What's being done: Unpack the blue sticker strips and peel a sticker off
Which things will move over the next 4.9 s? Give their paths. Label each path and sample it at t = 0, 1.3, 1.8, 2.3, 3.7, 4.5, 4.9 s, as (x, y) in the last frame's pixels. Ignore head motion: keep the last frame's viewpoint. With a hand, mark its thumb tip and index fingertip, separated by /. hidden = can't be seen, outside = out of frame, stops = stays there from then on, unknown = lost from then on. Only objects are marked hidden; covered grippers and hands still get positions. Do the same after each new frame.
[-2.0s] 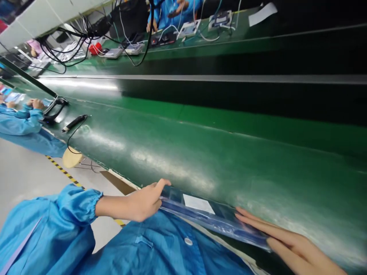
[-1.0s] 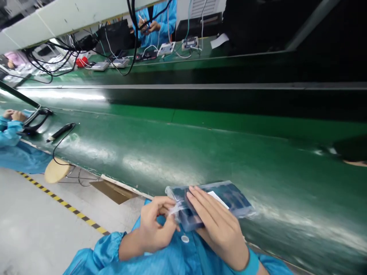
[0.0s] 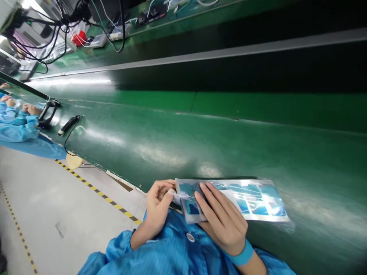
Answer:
clear plastic pack of blue sticker strips: (232, 201) hidden hidden (193, 188) (205, 180) (219, 195) (231, 208)

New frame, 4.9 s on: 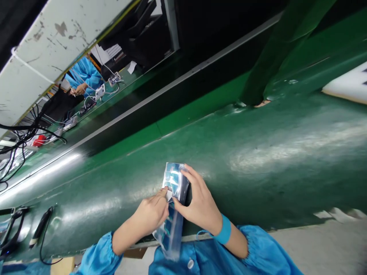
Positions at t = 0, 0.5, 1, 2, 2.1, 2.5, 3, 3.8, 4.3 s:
clear plastic pack of blue sticker strips: (172, 208) (174, 215) (176, 212) (168, 213) (167, 211) (166, 214) (162, 214) (169, 219) (168, 220)
left hand: (166, 206)/(166, 208) (165, 209)/(165, 205) (159, 200)/(159, 203) (150, 206)/(149, 212) (153, 205)/(150, 208) (156, 197)/(154, 199) (144, 203)/(144, 211) (143, 201)/(149, 214) (142, 204)/(149, 216)
right hand: (179, 194)/(181, 172) (175, 201)/(176, 175) (169, 201)/(168, 190) (177, 198)/(183, 208) (171, 198)/(178, 206) (166, 196)/(168, 205) (172, 198)/(179, 205) (173, 198)/(178, 200) (173, 199)/(178, 199)

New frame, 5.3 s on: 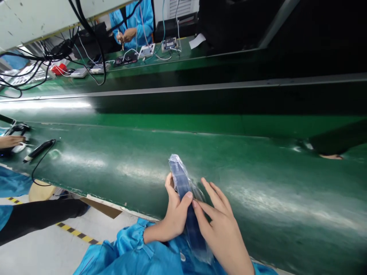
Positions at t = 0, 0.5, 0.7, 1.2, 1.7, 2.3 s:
clear plastic pack of blue sticker strips: (189, 208) (195, 209) (194, 208) (197, 204) (186, 186) (112, 158)
single clear strip of blue stickers: hidden hidden (203, 211) (238, 179) (242, 180) (221, 184)
left hand: (188, 192)/(172, 174) (194, 193)/(174, 171) (196, 194)/(175, 171) (199, 194)/(177, 170) (203, 189)/(189, 163) (141, 159)/(142, 148)
right hand: (196, 203)/(190, 204) (206, 204)/(199, 204) (214, 216)/(206, 210) (259, 188)/(253, 186) (196, 221)/(205, 196) (219, 218)/(229, 202)

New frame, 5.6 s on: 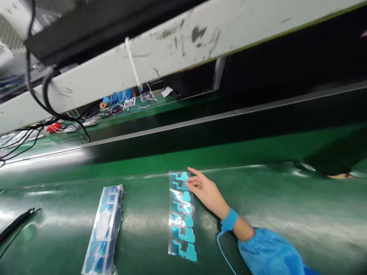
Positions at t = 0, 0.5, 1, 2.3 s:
single clear strip of blue stickers: (182, 215) (185, 208) (186, 206) (183, 208)

